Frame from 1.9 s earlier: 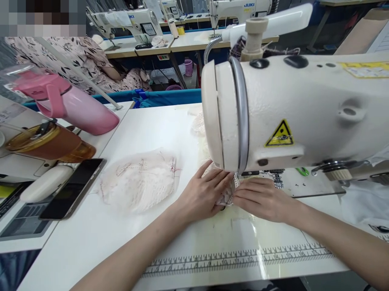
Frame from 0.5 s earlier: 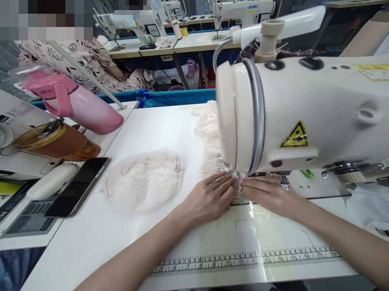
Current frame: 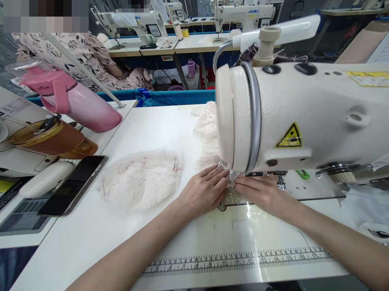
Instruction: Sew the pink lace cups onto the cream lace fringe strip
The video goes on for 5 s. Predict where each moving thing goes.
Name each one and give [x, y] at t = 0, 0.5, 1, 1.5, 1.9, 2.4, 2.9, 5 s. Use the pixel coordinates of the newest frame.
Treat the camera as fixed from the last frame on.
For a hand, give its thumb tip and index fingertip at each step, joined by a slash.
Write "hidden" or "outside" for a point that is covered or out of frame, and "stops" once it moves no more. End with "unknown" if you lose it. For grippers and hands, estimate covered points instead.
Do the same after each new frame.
pink lace cup: [227, 176] [223, 171] [222, 168] [221, 166] [217, 165] [216, 164] [215, 161] [209, 164]
pink lace cup: [142, 180] [142, 180] [142, 180] [142, 180] [142, 180] [142, 180] [142, 180] [118, 210]
left hand: [225, 187]/[229, 184] [226, 190]/[232, 181] [230, 193]/[237, 179] [230, 192]/[237, 179] [228, 189]/[235, 178] [227, 189]/[235, 178] [227, 189]/[234, 174] [86, 225]/[94, 209]

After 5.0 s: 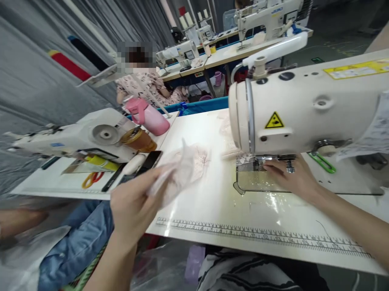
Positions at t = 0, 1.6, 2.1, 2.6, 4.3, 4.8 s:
pink lace cup: [176, 171] [248, 192] [249, 192] [249, 193] [248, 175] [247, 172]
left hand: [166, 172]/[168, 167] [258, 181]/[260, 167] [259, 181]/[259, 166] [260, 181]/[261, 169] [252, 186]/[256, 186] [250, 185]/[257, 185]
right hand: [268, 166]/[266, 165] [276, 173]/[258, 164] unknown

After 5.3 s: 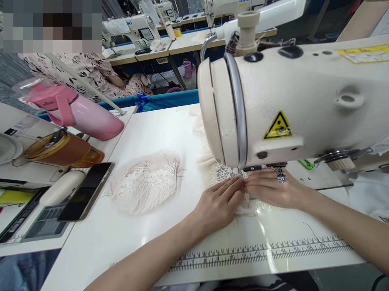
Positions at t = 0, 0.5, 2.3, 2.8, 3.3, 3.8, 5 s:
pink lace cup: [231, 183] [227, 178] [224, 174] [224, 172] stops
left hand: [238, 197]/[244, 193] [231, 194]/[235, 190] [235, 190]/[241, 184] [230, 184]/[236, 182] [226, 190]/[240, 178] [228, 191]/[238, 177] [237, 192]/[245, 178]
right hand: [254, 187]/[248, 190] [248, 191]/[238, 194] [254, 178]/[241, 179] [249, 181]/[237, 182] [247, 186]/[237, 189] [249, 184]/[239, 187] unknown

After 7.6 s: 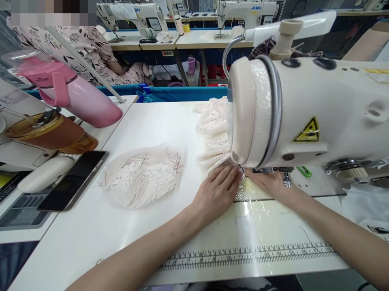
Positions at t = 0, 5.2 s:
pink lace cup: [143, 177] [225, 186]
left hand: [238, 187]/[242, 175] [208, 224]/[219, 218]
right hand: [252, 177]/[242, 168] [260, 180]/[248, 181]

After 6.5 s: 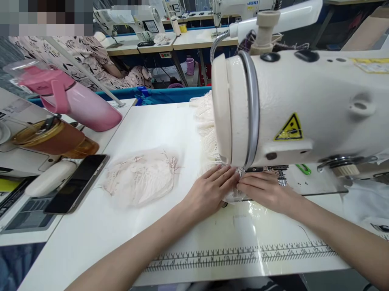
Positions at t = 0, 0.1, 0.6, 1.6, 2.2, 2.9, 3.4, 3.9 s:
pink lace cup: [227, 179] [227, 179] [228, 180] [223, 174] [221, 170] stops
left hand: [222, 191]/[238, 177] [220, 190]/[237, 177] [225, 191]/[239, 176] [229, 193]/[240, 180] [222, 188]/[234, 178] [230, 192]/[234, 176] [234, 193]/[237, 176] [235, 191]/[238, 176]
right hand: [250, 185]/[238, 188] [249, 186]/[236, 188] [250, 183]/[242, 187] [252, 181]/[240, 179] [246, 185]/[236, 186] [249, 184]/[240, 184] [251, 182]/[244, 177] [255, 180]/[242, 175]

